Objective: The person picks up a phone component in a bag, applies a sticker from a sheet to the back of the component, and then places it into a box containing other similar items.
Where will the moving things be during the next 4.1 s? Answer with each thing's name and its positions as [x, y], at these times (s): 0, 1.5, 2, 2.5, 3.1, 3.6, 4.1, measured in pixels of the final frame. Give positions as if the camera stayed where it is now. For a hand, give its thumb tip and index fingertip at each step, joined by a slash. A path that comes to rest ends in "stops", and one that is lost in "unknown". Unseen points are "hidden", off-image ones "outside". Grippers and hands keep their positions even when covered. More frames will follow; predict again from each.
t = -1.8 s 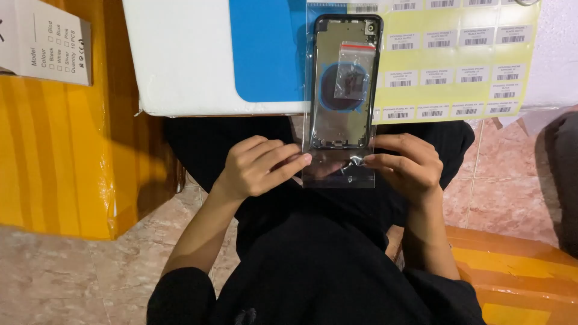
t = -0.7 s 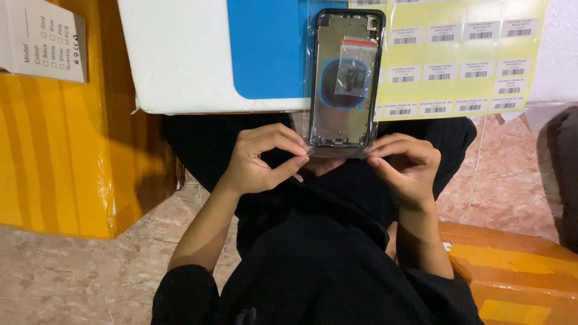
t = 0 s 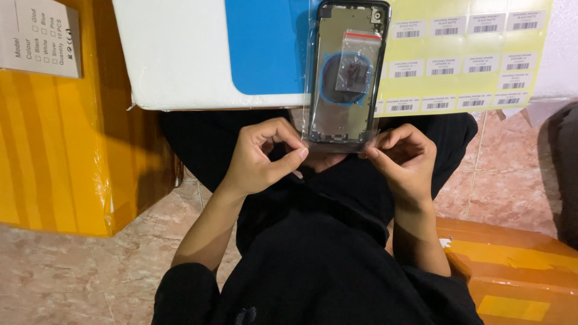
black phone housing in clear bag: [348, 74] [344, 73] [347, 75] [347, 79] [347, 83] [288, 118] [338, 76]
left hand: [307, 151]/[303, 148] [328, 130]/[297, 132] [297, 119]/[292, 118] [337, 124]/[306, 97] [316, 127]/[308, 107] [283, 189]/[309, 98] [356, 107]/[361, 72]
right hand: [365, 150]/[384, 147] [359, 140]/[371, 125] [371, 124]/[394, 101] [373, 124]/[400, 95] [380, 138]/[392, 109] [316, 187]/[325, 175] [451, 154]/[461, 124]

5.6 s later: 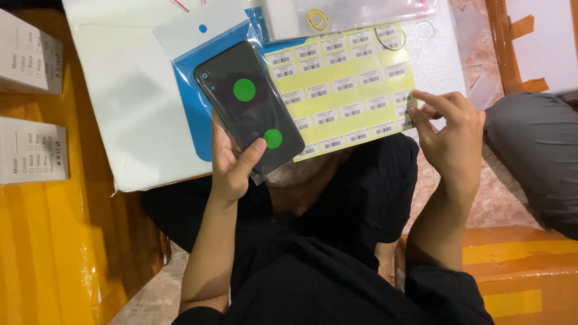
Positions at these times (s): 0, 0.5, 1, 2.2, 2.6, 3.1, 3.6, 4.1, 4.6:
black phone housing in clear bag: [247, 107] [256, 111] [258, 113] [256, 112] [259, 115] [281, 11] outside hidden hidden
white barcode sticker: [406, 110] [405, 110] [329, 154] [259, 129] [267, 130] [275, 38] hidden hidden hidden
left hand: [261, 140]/[234, 91] [270, 141]/[247, 93] [273, 142]/[249, 98] [268, 133]/[255, 104] [246, 124]/[247, 91] [261, 41]/[252, 6] outside outside outside
right hand: [410, 111]/[412, 95] [413, 110]/[417, 111] [339, 146]/[344, 148] [274, 118]/[291, 85] [277, 133]/[281, 89] [305, 38]/[319, 3] outside outside outside

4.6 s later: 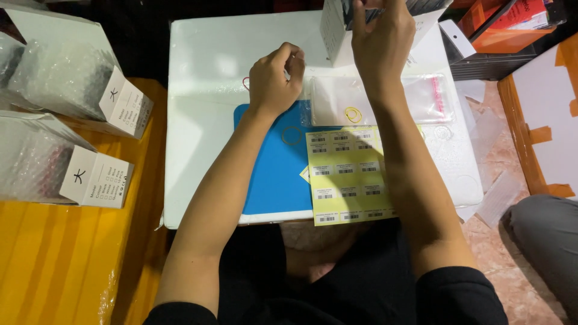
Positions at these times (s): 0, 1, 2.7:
white carton of bagged phone housings: [379, 29] [386, 18] hidden
left hand: [300, 58]/[302, 62] [369, 47]/outside unknown
right hand: outside/[373, 3] [418, 32]/outside [420, 43]/[452, 28]

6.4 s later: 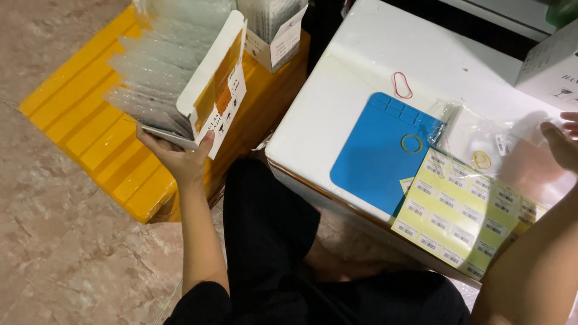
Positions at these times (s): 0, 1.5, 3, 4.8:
white carton of bubble-wrapped phone housings: [185, 95] [504, 39] [522, 63] [567, 62]
left hand: [208, 130]/[144, 117] [483, 85]/[440, 33] [464, 66]/[479, 35] [536, 5]/[520, 7]
right hand: [547, 121]/[561, 116] [497, 102]/[543, 57] [549, 83]/[561, 66] [516, 89]/[533, 91]

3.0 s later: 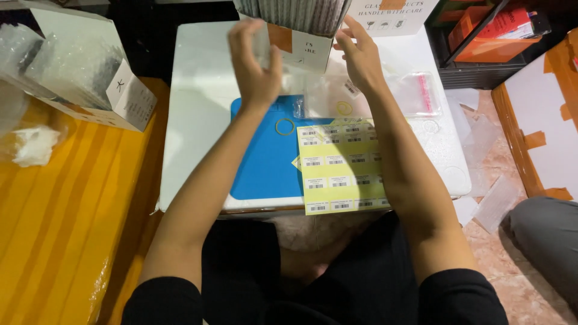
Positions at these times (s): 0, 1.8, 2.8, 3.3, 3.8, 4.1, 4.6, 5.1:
white carton of bubble-wrapped phone housings: [296, 32] [282, 14] stops
bundle of bubble-wrapped phone housings: hidden hidden [271, 57] [319, 38] [309, 49] [295, 56] [253, 79] [278, 66]
yellow rubber band: hidden hidden [287, 85] [316, 42] [303, 60] [291, 54] [234, 49] [222, 57]
left hand: [272, 51]/[263, 23] outside [218, 24]/[222, 15] [284, 59]/[267, 30] [270, 62]/[272, 70] [257, 52]/[233, 68] [186, 10]/[168, 40] [217, 69]/[214, 52]
right hand: [340, 32]/[345, 13] [330, 46]/[344, 40] [291, 98]/[276, 67] [324, 58]/[317, 33] [307, 78]/[308, 61] [308, 84]/[299, 65] [281, 110]/[272, 94] [312, 100]/[299, 79]

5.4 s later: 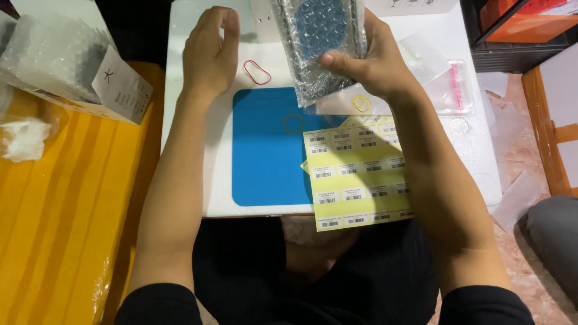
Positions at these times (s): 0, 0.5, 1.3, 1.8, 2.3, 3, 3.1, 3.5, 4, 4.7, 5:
bundle of bubble-wrapped phone housings: [321, 41] [256, 74] [248, 50] [271, 52] [247, 64] [215, 71] [213, 75] [213, 78] [218, 74] stops
yellow rubber band: [216, 58] [198, 73] [198, 73] hidden hidden hidden hidden hidden hidden hidden hidden
left hand: [231, 18]/[239, 21] [192, 61]/[289, 27] [238, 20]/[199, 18] [234, 14]/[239, 2] [207, 20]/[215, 23] [172, 17]/[187, 36] [171, 25]/[184, 45] [169, 28]/[174, 53] [183, 30]/[190, 46] [211, 38]/[188, 34] [209, 42]/[187, 47]
right hand: [321, 61]/[326, 31] [290, 119]/[292, 119] [264, 128]/[263, 51] [298, 88]/[279, 50] [275, 97]/[285, 59] [319, 39]/[313, 42] [320, 34]/[319, 42] [341, 34]/[340, 47] [395, 14]/[382, 13] [375, 16]/[374, 28] [376, 19]/[370, 35]

